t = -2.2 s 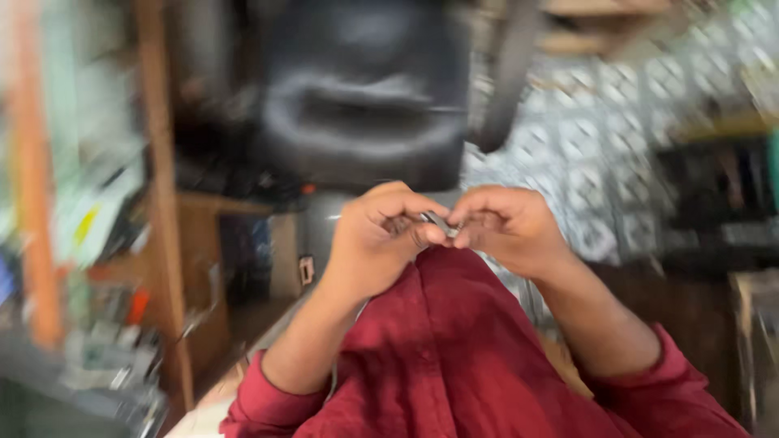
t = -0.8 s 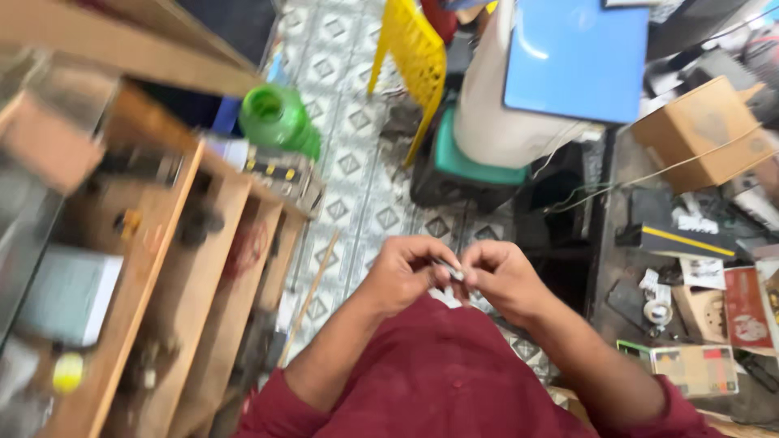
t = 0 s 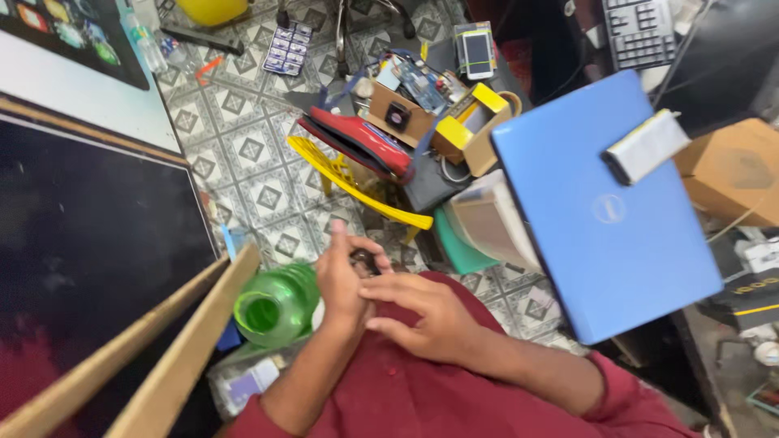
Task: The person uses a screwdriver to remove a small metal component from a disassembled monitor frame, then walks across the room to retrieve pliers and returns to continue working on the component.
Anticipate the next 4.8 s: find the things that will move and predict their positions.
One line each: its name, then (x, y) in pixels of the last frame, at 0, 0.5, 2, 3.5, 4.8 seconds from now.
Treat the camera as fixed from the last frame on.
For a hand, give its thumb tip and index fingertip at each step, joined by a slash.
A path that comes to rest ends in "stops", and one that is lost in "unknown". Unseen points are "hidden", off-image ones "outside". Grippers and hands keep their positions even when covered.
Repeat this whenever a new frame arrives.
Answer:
small metal component: (364, 259) (293, 166) hidden outside outside
red blood donor bag: (357, 142) (357, 142) (378, 159) (389, 143) (389, 143)
left hand: (332, 227)/(371, 250) (305, 149)/(301, 181) (367, 152)/(366, 149) outside outside
right hand: (375, 326)/(367, 292) (264, 232)/(265, 207) (370, 178)/(368, 165) outside outside

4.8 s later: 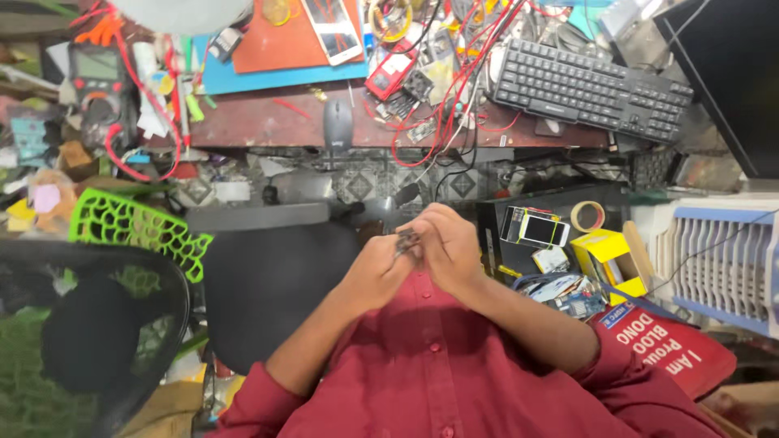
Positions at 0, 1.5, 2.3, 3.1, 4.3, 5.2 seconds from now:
small metal component: (408, 242) (516, 334) outside outside (330, 209) (251, 173)
left hand: (412, 251)/(418, 258) (497, 331)/(477, 322) outside outside (309, 215)/(319, 231) (267, 177)/(264, 178)
right hand: (421, 220)/(407, 227) (528, 357)/(543, 343) outside outside/(572, 435) (336, 201)/(329, 189) (248, 162)/(248, 153)

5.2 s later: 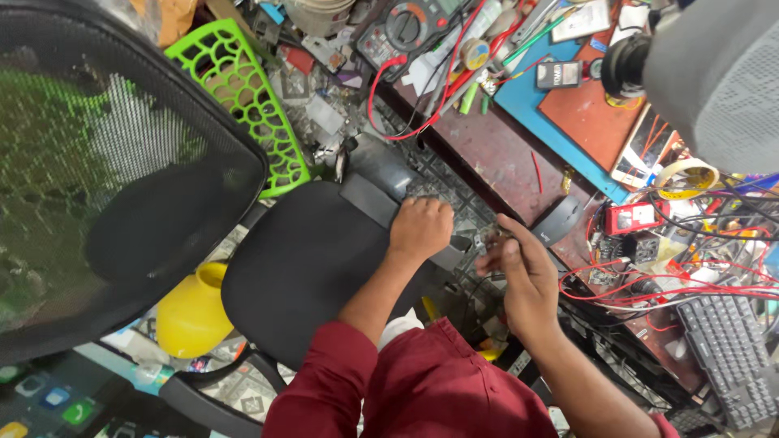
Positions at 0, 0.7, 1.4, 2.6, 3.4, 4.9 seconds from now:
small metal component: (494, 247) (474, 254) (498, 312) (474, 317) (414, 304) outside
black mesh-back office chair: (304, 268) (308, 263) (312, 275) (312, 275) (312, 275) (304, 347)
left hand: (454, 217)/(447, 213) (430, 204)/(421, 211) (407, 57)/outside (478, 285)/(485, 290) (411, 317)/(402, 286) outside
right hand: (512, 245)/(501, 220) (498, 270)/(470, 242) (516, 328)/(490, 298) (483, 337)/(460, 301) (435, 317)/(418, 286) outside

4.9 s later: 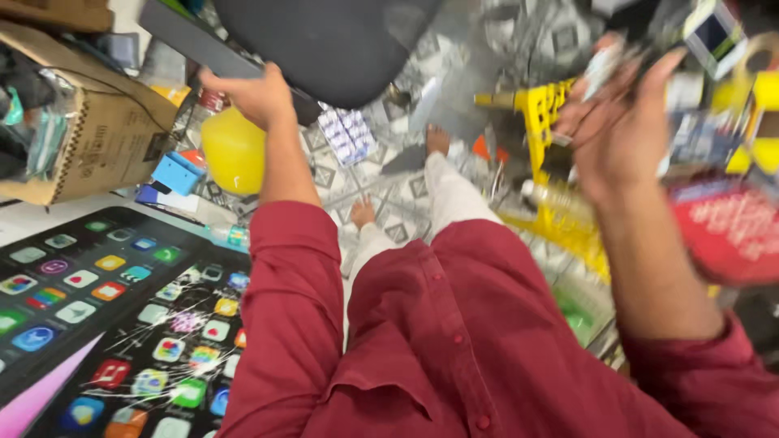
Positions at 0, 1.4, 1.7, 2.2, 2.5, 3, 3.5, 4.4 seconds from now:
small metal component: (612, 71) (571, 161) outside outside outside outside outside outside
black mesh-back office chair: (329, 43) (284, 174) (278, 174) (278, 174) (278, 174) (278, 174) hidden hidden
left hand: (259, 41)/(152, 36) (483, 120)/(485, 106) outside outside outside outside outside outside
right hand: (687, 66)/(609, 63) (600, 152)/(560, 135) outside outside outside outside outside outside

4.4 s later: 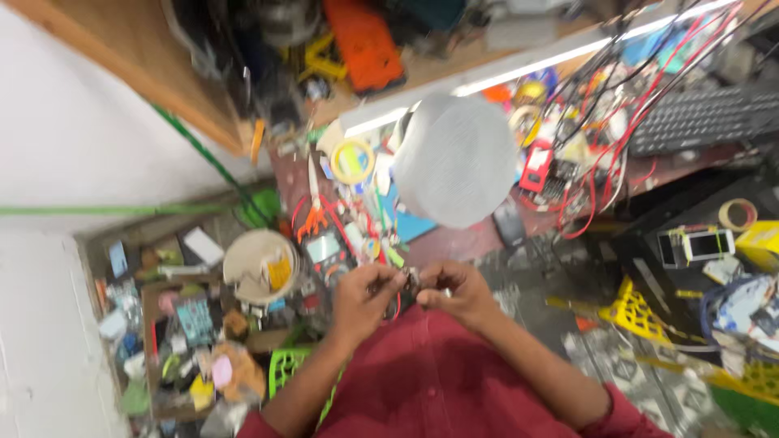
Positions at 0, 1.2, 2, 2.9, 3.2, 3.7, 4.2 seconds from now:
small metal component: (409, 281) (678, 353) (558, 275) hidden hidden hidden hidden
left hand: (401, 278)/(399, 278) (695, 355)/(671, 343) (566, 269)/(571, 261) (444, 68)/(441, 53) (442, 82)/(443, 81) (443, 82)/(428, 71) outside
right hand: (419, 299)/(422, 288) (679, 356)/(667, 345) (566, 269)/(565, 260) outside outside outside outside

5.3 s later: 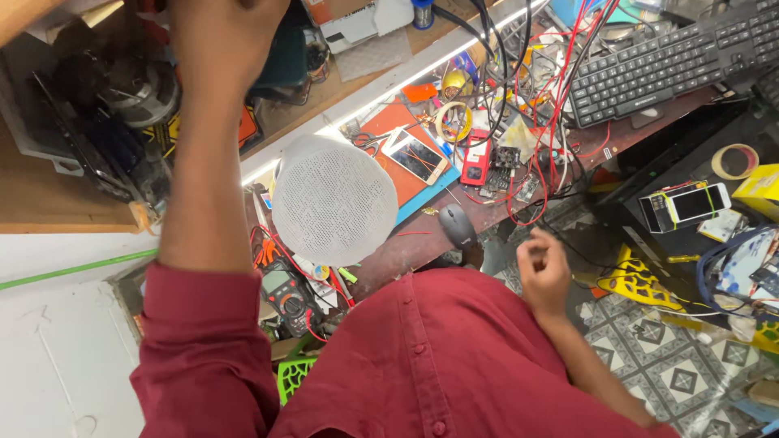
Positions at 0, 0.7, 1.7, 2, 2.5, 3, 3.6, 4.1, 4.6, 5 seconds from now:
small metal component: hidden (534, 290) (628, 310) (576, 287) (557, 221) (562, 199) (569, 186) (590, 177) (569, 257) (551, 326)
black computer keyboard: (676, 63) (676, 63) (676, 63) (676, 63) (676, 63) (681, 69) (668, 50) (657, 57) stops
left hand: outside/(248, 11) (537, 294)/(530, 269) (622, 311)/(613, 308) (567, 285)/(562, 286) (562, 204)/(566, 209) (561, 185)/(567, 188) (570, 174)/(575, 177) (618, 175)/(595, 172) (530, 262)/(532, 245) (531, 293)/(552, 304)
right hand: (518, 240)/(529, 224) (548, 296)/(531, 264) (630, 322)/(619, 301) (583, 299)/(574, 280) (703, 96)/(667, 104) (775, 32)/(697, 57) (753, 6)/(692, 35) (665, 94)/(643, 90) (558, 267)/(534, 254) (572, 345)/(565, 318)

